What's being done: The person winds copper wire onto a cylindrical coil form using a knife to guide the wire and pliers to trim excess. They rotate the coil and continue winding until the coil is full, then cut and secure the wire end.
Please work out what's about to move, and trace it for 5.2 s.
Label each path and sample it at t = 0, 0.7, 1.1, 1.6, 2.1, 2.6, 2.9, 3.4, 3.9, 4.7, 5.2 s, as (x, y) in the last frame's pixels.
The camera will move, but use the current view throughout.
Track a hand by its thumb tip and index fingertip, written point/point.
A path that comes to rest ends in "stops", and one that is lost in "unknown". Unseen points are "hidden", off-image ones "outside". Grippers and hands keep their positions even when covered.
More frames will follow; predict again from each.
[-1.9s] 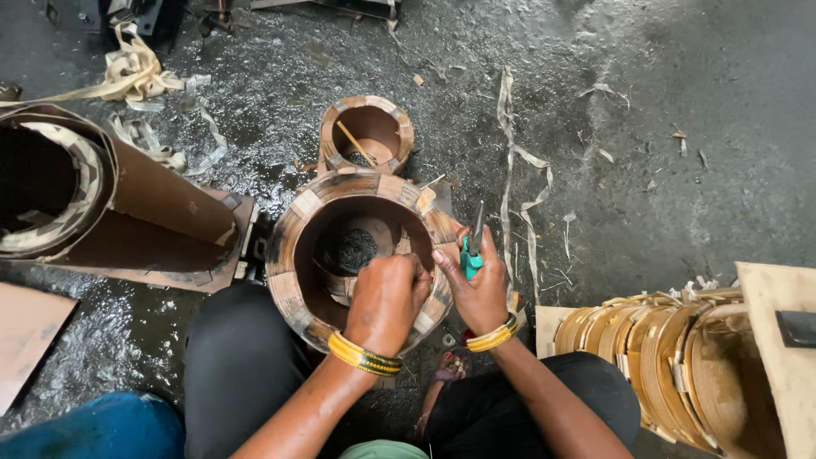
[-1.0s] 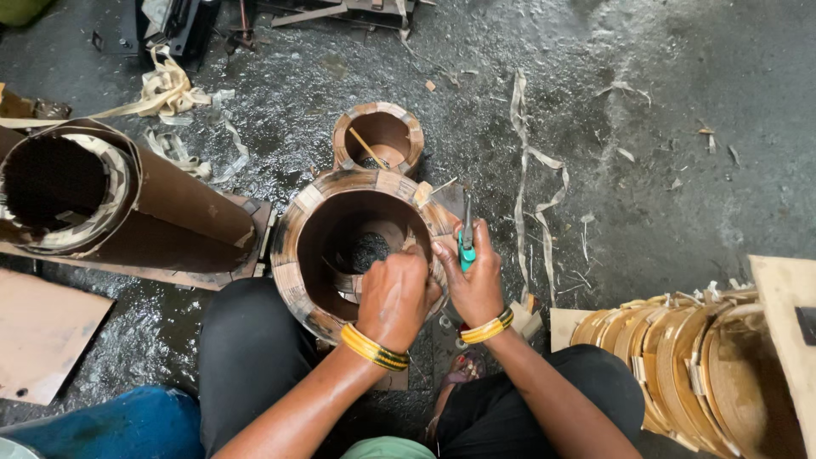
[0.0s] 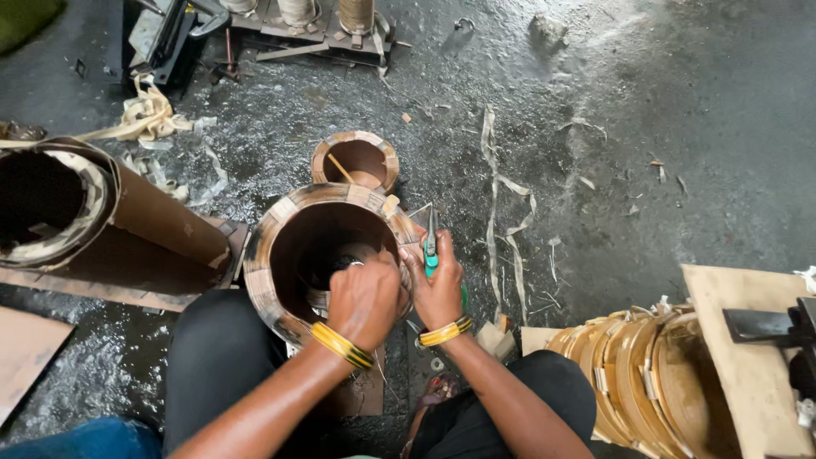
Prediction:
large cylindrical copper coil: (337, 268) (342, 263) (339, 262) (341, 260) (337, 259) (348, 249) (345, 254) (340, 259) (341, 256) (346, 252) (352, 248)
green-handled needle-nose pliers: (431, 249) (439, 243) (436, 244) (438, 244) (436, 247) (438, 232) (454, 243) (443, 307) (437, 304) (440, 386) (458, 360)
long copper wire lead: hidden hidden hidden hidden hidden hidden hidden (409, 271) (405, 269) (408, 316) (430, 287)
left hand: (397, 283)/(383, 277) (398, 271)/(386, 271) (391, 273)/(384, 270) (406, 267)/(396, 268) (404, 276)/(397, 271) (412, 263)/(400, 258) (402, 290)/(391, 287) (389, 293)/(386, 284) (387, 295)/(385, 283) (386, 172)/(376, 173) (388, 184)/(389, 167)
right hand: (405, 250)/(425, 232) (409, 242)/(429, 228) (410, 243)/(426, 231) (414, 237)/(427, 227) (414, 240)/(427, 235) (420, 230)/(430, 224) (437, 257)/(451, 254) (440, 329)/(427, 331) (437, 328)/(424, 326) (422, 356)/(427, 385) (452, 379)/(438, 355)

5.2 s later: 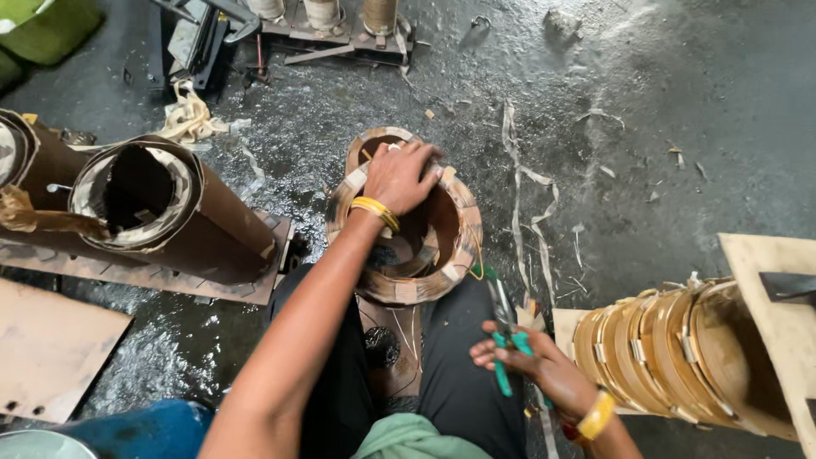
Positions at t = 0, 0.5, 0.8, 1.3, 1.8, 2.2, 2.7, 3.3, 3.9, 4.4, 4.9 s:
green-handled needle-nose pliers: (507, 330) (513, 252) (537, 247) (551, 262) (548, 263) (552, 259) (530, 226) (518, 237) (462, 309) (442, 306) (491, 307)
long copper wire lead: (478, 265) (475, 273) (487, 274) (493, 275) (491, 276) (495, 266) (486, 249) (483, 257) (445, 284) (415, 304) (428, 319)
left hand: (439, 170)/(438, 155) (413, 279)/(411, 252) (371, 272)/(391, 242) (392, 280)/(402, 253) (449, 295)/(439, 266) (448, 293)/(441, 263) (450, 296)/(438, 264) (447, 300)/(441, 276) (402, 309)/(405, 258) (420, 303)/(406, 263) (364, 282)/(358, 238)
right hand: (504, 347)/(487, 328) (490, 259)/(484, 245) (520, 247)/(514, 249) (534, 255)/(536, 255) (518, 256)/(520, 253) (522, 252)/(526, 249) (499, 229)/(508, 219) (487, 242)/(493, 233) (460, 306)/(444, 280) (425, 314)/(426, 300) (465, 313)/(469, 305)

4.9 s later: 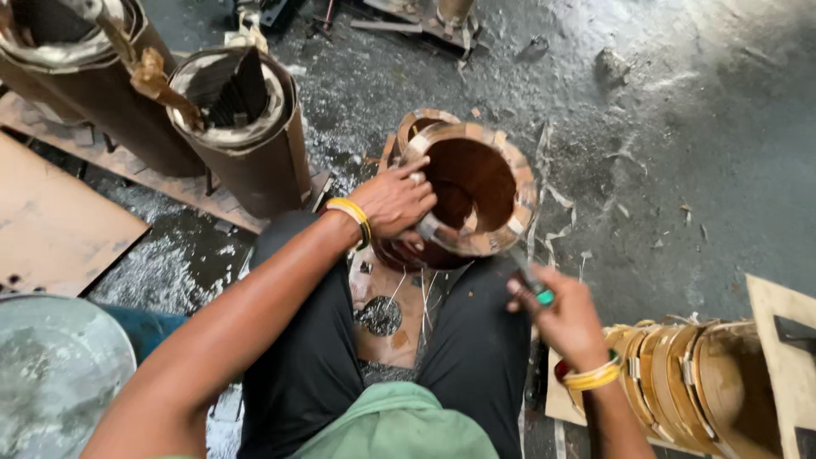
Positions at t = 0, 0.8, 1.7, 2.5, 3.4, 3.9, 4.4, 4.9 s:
green-handled needle-nose pliers: (537, 288) (507, 417) hidden hidden hidden hidden hidden hidden
steel knife: hidden hidden hidden (543, 324) (466, 253) (450, 296) (439, 311) (450, 306)
long copper wire lead: (464, 290) (467, 317) (424, 252) (442, 270) (452, 272) (438, 284) (432, 305) (426, 310)
left hand: (411, 242)/(417, 200) (446, 245)/(440, 202) (420, 286)/(417, 258) (426, 304)/(439, 288) (432, 309)/(447, 293) (428, 319)/(440, 322) (413, 356)/(425, 359) (404, 373)/(418, 372)
right hand: (512, 288)/(513, 283) (483, 400)/(488, 402) (479, 311)/(474, 298) (543, 320)/(525, 318) (485, 281)/(480, 263) (475, 306)/(468, 294) (472, 325)/(462, 308) (475, 323)/(464, 310)

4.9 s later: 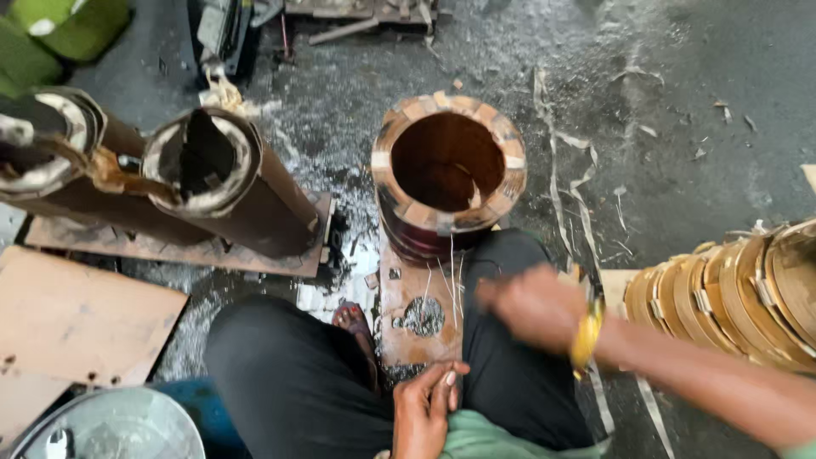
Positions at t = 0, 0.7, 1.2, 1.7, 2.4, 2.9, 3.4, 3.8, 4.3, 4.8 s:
steel knife: (474, 296) (472, 350) (467, 271) (467, 306) (464, 355) (495, 312) (461, 247) (461, 303) (457, 291) (471, 233)
long copper wire lead: (453, 306) (444, 296) (449, 295) (454, 299) (454, 305) (439, 286) (444, 300) (445, 299) (437, 303) (444, 302)
left hand: (448, 376)/(462, 370) (398, 374)/(408, 352) (456, 379)/(458, 386) (439, 385)/(457, 371) (445, 385)/(462, 379) (376, 367)/(391, 343) (425, 384)/(441, 384) (430, 384)/(442, 386) (443, 395)/(433, 393) (435, 385)/(446, 389)
right hand: (506, 306)/(490, 296) (485, 351)/(490, 347) (493, 283)/(481, 280) (503, 309)/(477, 302) (503, 346)/(476, 336) (507, 320)/(507, 315) (484, 275)/(478, 267) (483, 303)/(467, 290) (480, 301)/(470, 296) (502, 269)/(495, 259)

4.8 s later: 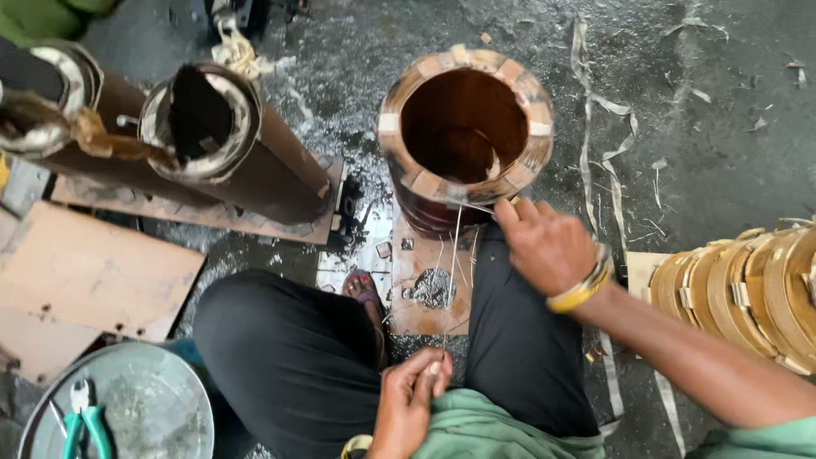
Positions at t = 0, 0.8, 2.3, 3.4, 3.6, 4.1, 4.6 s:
steel knife: (485, 209) (476, 217) (471, 234) (479, 223) (449, 332) (486, 295) (683, 314)
long copper wire lead: (451, 280) (463, 284) (461, 279) (447, 283) (445, 283) (478, 274) (478, 274)
left hand: (438, 364)/(448, 369) (434, 387)/(446, 350) (440, 360)/(448, 369) (443, 367)/(453, 370) (441, 372)/(436, 374) (386, 292)/(386, 296) (476, 208)/(468, 175)
right hand: (516, 250)/(509, 239) (508, 238)/(508, 229) (504, 266)/(494, 251) (509, 257)/(491, 251) (483, 331)/(470, 317) (512, 311)/(500, 301) (669, 323)/(647, 330)

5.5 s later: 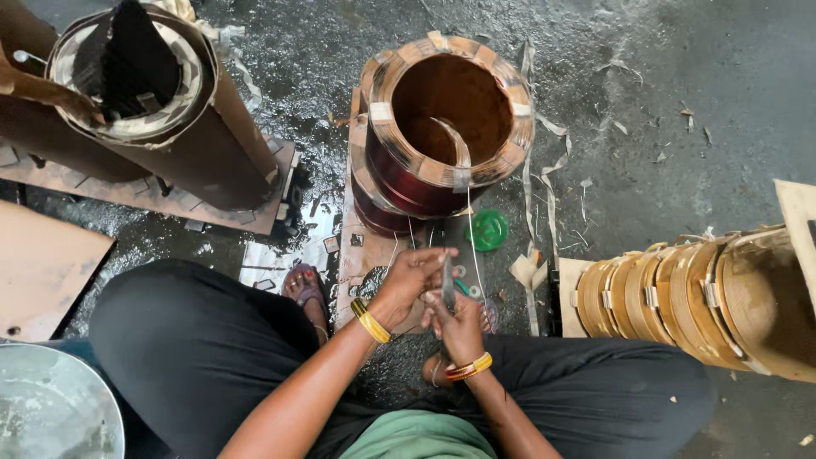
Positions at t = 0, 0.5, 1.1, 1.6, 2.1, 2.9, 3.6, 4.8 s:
steel knife: (447, 283) (434, 269) (415, 300) (443, 237) (413, 309) (490, 245) (445, 224) (445, 231)
thin copper wire lead: (431, 240) (425, 266) (424, 266) (430, 277) (417, 273) (413, 255) (413, 262) (422, 262)
left hand: (435, 261)/(450, 259) (411, 289)/(418, 293) (403, 303)/(410, 311) (398, 304)/(405, 312) (396, 305)/(404, 313) (396, 304)/(404, 287) (404, 303)/(400, 287) (397, 309)/(406, 312)
right hand: (429, 297)/(424, 299) (450, 274)/(447, 268) (436, 293)/(432, 287) (454, 276)/(447, 266) (440, 295)/(429, 286) (468, 254)/(475, 253) (465, 244)/(460, 216) (447, 264)/(440, 258)

